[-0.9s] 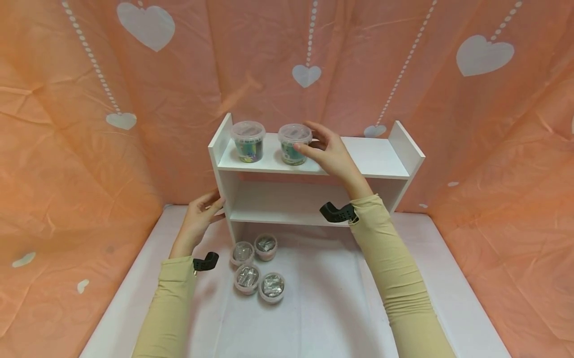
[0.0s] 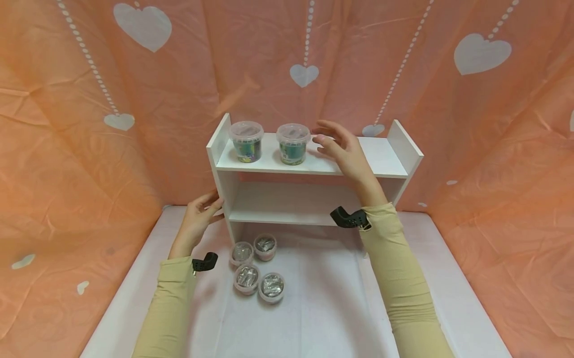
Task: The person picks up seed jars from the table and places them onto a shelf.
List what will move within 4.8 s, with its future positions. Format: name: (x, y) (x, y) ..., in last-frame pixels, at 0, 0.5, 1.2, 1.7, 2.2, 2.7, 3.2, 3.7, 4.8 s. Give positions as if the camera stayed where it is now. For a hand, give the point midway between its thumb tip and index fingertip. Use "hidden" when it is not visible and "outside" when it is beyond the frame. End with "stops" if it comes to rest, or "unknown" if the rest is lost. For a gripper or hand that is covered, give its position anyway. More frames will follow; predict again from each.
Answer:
right hand: (314, 130) (327, 136) (331, 169) (315, 200) (296, 224) (287, 240) (279, 252) (276, 261) (273, 276)

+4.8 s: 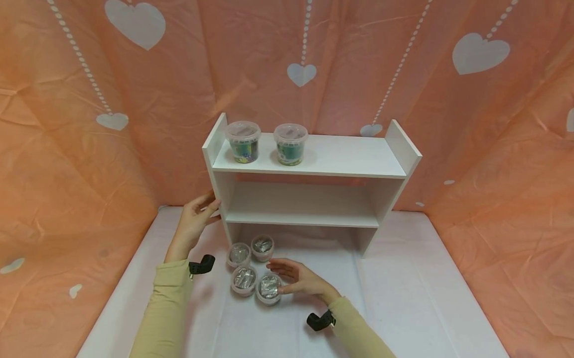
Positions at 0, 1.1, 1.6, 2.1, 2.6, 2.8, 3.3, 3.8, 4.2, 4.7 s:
clear lidded seed jar with green packet: (268, 288) (269, 288) (270, 288) (271, 287) (275, 285) (278, 282) (288, 273) (299, 263) (308, 252) (316, 244)
right hand: (270, 277) (267, 287) (267, 286) (270, 287) (274, 282) (276, 280) (285, 270) (297, 261) (305, 250) (313, 241)

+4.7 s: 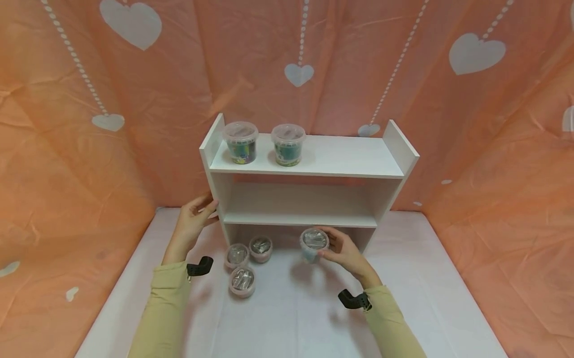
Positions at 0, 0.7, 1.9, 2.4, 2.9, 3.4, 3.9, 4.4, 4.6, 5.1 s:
clear lidded seed jar with green packet: (314, 245) (322, 235) (332, 218) (336, 210) (336, 202) (341, 191) (344, 180) (344, 167) (345, 162) (344, 152)
right hand: (312, 241) (320, 229) (332, 212) (336, 202) (336, 194) (342, 183) (346, 168) (346, 154) (347, 150) (347, 144)

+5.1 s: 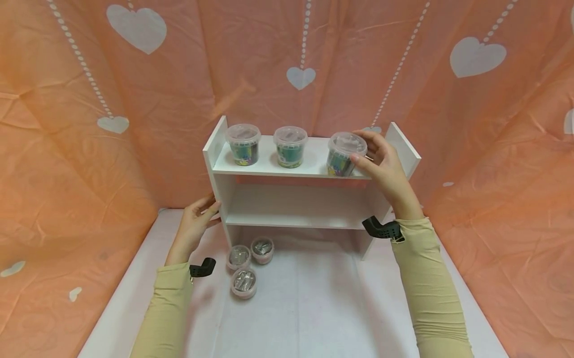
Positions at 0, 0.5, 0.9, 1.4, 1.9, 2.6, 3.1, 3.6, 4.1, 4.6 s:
right hand: (348, 145) (344, 141) (341, 138) (339, 139) (337, 139) (341, 139) (355, 143) (362, 154) (359, 172) (336, 198)

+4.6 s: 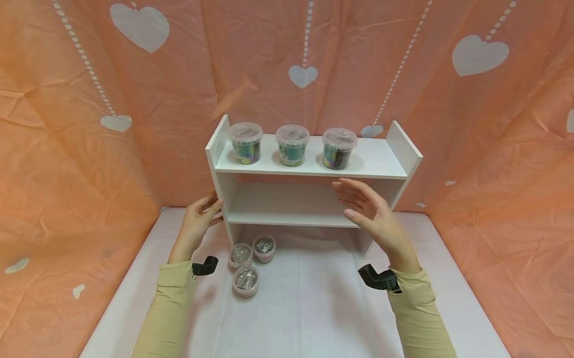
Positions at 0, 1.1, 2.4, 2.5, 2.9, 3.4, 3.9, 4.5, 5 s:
right hand: (338, 196) (304, 227) (286, 244) (285, 245) (281, 248) (279, 248) (278, 247) (273, 245) (269, 245)

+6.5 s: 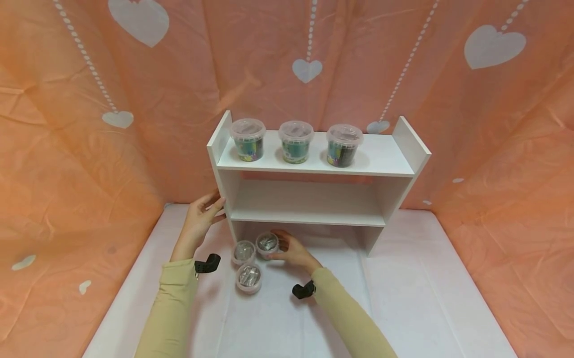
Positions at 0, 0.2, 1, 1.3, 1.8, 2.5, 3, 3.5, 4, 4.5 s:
clear lidded seed jar with silver packet: (267, 245) (267, 245) (275, 247) (282, 250) (292, 252) (298, 248) (298, 243) (298, 238) (297, 232) (295, 227)
right hand: (266, 244) (266, 244) (272, 246) (280, 249) (292, 251) (297, 246) (297, 242) (297, 238) (296, 230) (295, 225)

